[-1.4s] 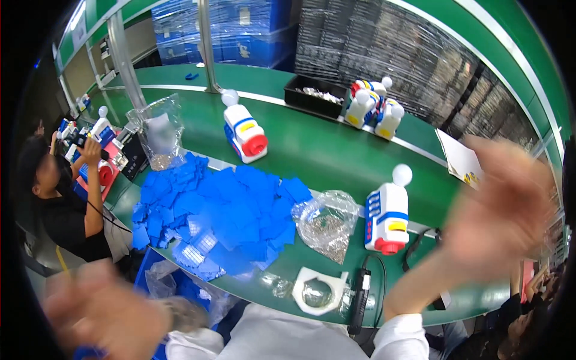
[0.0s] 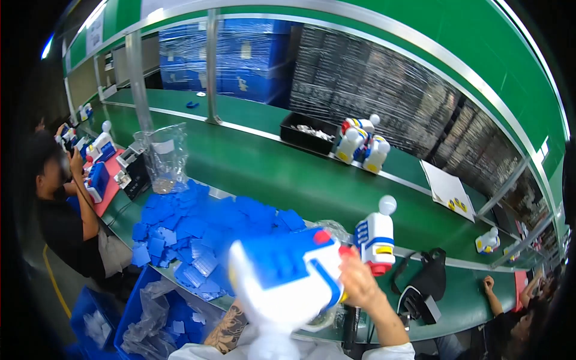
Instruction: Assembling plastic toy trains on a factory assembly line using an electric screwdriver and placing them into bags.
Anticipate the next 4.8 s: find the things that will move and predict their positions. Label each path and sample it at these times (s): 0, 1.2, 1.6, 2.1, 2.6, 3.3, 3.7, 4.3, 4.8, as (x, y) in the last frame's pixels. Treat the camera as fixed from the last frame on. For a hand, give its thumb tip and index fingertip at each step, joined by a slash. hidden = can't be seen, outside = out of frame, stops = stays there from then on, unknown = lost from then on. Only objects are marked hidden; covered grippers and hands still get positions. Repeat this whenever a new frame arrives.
white and blue toy train: (286, 277) (332, 320) (332, 323) stops
black electric screwdriver: (350, 326) hidden hidden hidden hidden hidden hidden (349, 324) (366, 320)
blue plastic battery cover: hidden hidden hidden (248, 239) (350, 312) (344, 315) stops
left hand: (245, 255)/(263, 241) (322, 313)/(320, 284) (304, 303)/(304, 278) (240, 249)/(235, 229) (336, 315)/(343, 303) (325, 316)/(334, 292) (323, 303)/(328, 290) (309, 255)/(310, 255) (319, 252)/(319, 251)
right hand: (328, 285)/(333, 276) (363, 299)/(347, 289) (352, 305)/(348, 292) (356, 301)/(349, 292) (361, 298)/(346, 292) (352, 307)/(347, 293) (348, 311)/(346, 296) (349, 306)/(359, 302) (390, 308)/(371, 307)

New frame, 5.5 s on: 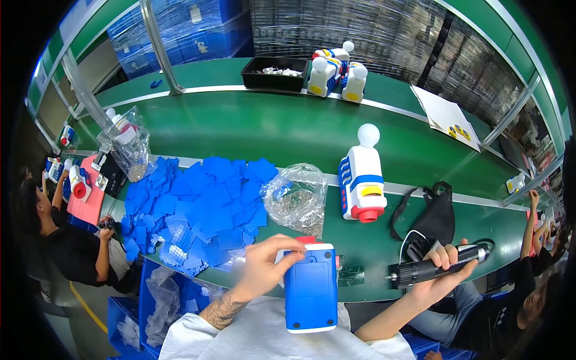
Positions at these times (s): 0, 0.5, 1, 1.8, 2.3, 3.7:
white and blue toy train: (311, 286) (311, 286) (311, 289) (309, 290) (309, 291) (272, 283)
black electric screwdriver: (436, 265) (410, 289) (401, 287) (372, 260) (357, 262) (367, 266)
small metal screw: (305, 252) (313, 268) (316, 266) hidden hidden hidden
left hand: (298, 253)/(301, 245) (306, 268)/(307, 257) (307, 269)/(312, 259) (306, 271)/(314, 259) (312, 274)/(313, 246) (263, 277)/(249, 237)
right hand: (472, 261)/(464, 239) (451, 323)/(455, 262) (431, 320)/(436, 255) (344, 279)/(375, 224) (306, 275)/(344, 229) (363, 252)/(380, 253)

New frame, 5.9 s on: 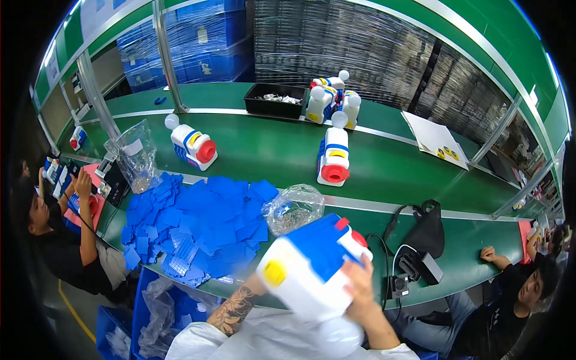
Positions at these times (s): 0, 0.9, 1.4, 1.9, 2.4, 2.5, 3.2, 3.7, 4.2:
white and blue toy train: (312, 268) (313, 293) (311, 294) (311, 292) (309, 295) stops
black electric screwdriver: hidden (365, 265) (365, 265) (365, 265) (365, 265) (365, 265) (365, 265) (374, 277) (423, 255)
blue plastic battery cover: hidden hidden hidden (230, 225) (312, 289) stops
left hand: (293, 264)/(295, 239) (289, 276)/(289, 247) (234, 248)/(224, 221) (247, 235)/(240, 222) (313, 289)/(323, 269) (312, 291)/(322, 271) (294, 225)/(296, 218) (296, 219)/(294, 218) (294, 239)/(286, 231)
right hand: (335, 288)/(342, 281) (335, 271)/(341, 251) (325, 277)/(332, 254) (328, 272)/(331, 254) (327, 275)/(329, 256) (328, 275)/(329, 257) (345, 266)/(340, 257) (381, 268)/(380, 268) (452, 254)/(451, 227)

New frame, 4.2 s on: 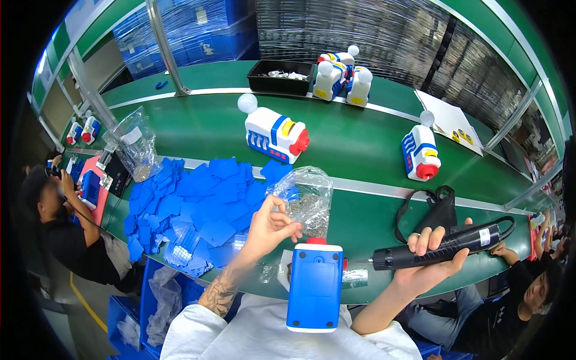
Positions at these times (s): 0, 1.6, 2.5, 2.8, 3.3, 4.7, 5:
white and blue toy train: (315, 287) (307, 288) (300, 288) (295, 291) (266, 281) (310, 126) (295, 117)
white and blue toy train: (275, 135) (275, 135) (275, 135) (275, 135) (275, 135) (275, 135) (372, 145)
black electric screwdriver: (436, 248) (365, 244) (340, 239) (340, 231) (368, 247) (353, 251) (353, 251)
left hand: (297, 224)/(288, 215) (312, 276)/(317, 259) (312, 273)/(309, 244) (309, 271)/(307, 242) (267, 270)/(256, 236) (250, 223)/(245, 197) (229, 239)/(223, 221)
right hand: (466, 248)/(466, 216) (339, 262)/(364, 208) (297, 252)/(329, 216) (297, 248)/(329, 211) (362, 238)/(381, 228) (319, 143)/(338, 128) (375, 154)/(383, 129)

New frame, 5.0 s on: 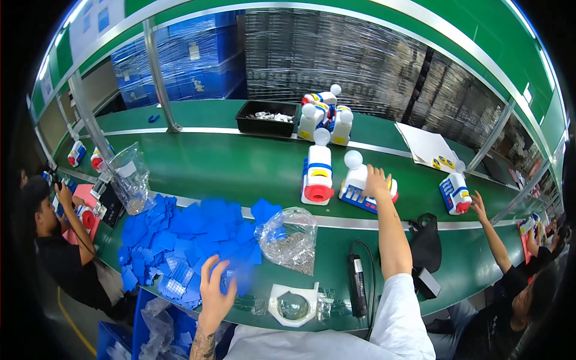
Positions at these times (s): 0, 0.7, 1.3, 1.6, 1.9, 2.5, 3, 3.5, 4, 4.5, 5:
white and blue toy train: (368, 189) (277, 294) (259, 308) (250, 304) (249, 301) (244, 301) (247, 301) (249, 302) (253, 309) (258, 307) (258, 307)
black electric screwdriver: (357, 284) (357, 284) (357, 284) (357, 284) (357, 284) (357, 284) (357, 284) (357, 284) (357, 284) (328, 277) (376, 276)
left hand: (232, 280)/(226, 263) (254, 269)/(283, 263) (271, 302)/(263, 265) (244, 280)/(242, 256) (194, 262)/(185, 246) (253, 297)/(263, 280) (255, 298)/(270, 287) (255, 307)/(263, 284) (252, 290)/(251, 271) (249, 232)/(252, 230) (253, 226)/(251, 226)
right hand: (363, 191)/(370, 166) (319, 306)/(317, 307) (306, 299)/(300, 299) (283, 287)/(290, 262) (281, 287)/(283, 264) (269, 282)/(270, 262) (270, 280)/(270, 262) (270, 278)/(270, 266) (264, 289)/(267, 271) (308, 267)/(325, 255) (387, 259)/(382, 249)

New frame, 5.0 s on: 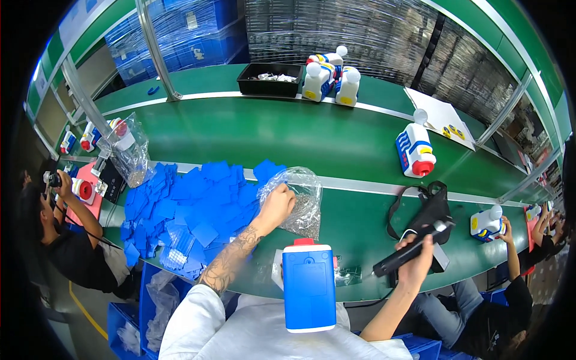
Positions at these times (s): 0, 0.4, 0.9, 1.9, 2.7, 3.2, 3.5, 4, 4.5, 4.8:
white and blue toy train: (309, 287) (309, 287) (309, 287) (310, 293) (312, 291) (303, 290) (276, 286) (313, 220) (335, 154) (331, 132)
black electric screwdriver: (410, 250) (416, 249) (390, 278) (331, 253) (335, 254) (411, 272) (379, 233) (364, 256) stops
small metal screw: hidden (294, 225) (298, 252) hidden hidden hidden hidden hidden hidden hidden
left hand: (293, 201)/(291, 201) (291, 225)/(285, 222) (291, 251)/(277, 237) (311, 276)/(312, 256) (315, 275)/(310, 251) (298, 273)/(297, 246) (261, 282)/(249, 252) (305, 268)/(268, 204) (316, 211)/(341, 195) (306, 256)/(318, 238)
right hand: (431, 236)/(425, 226) (458, 261)/(456, 217) (431, 309)/(441, 246) (323, 266)/(351, 222) (308, 260)/(337, 229) (429, 282)/(438, 232) (371, 222)/(388, 215) (380, 221)/(370, 212) (358, 168)/(361, 160) (318, 146)/(333, 129)

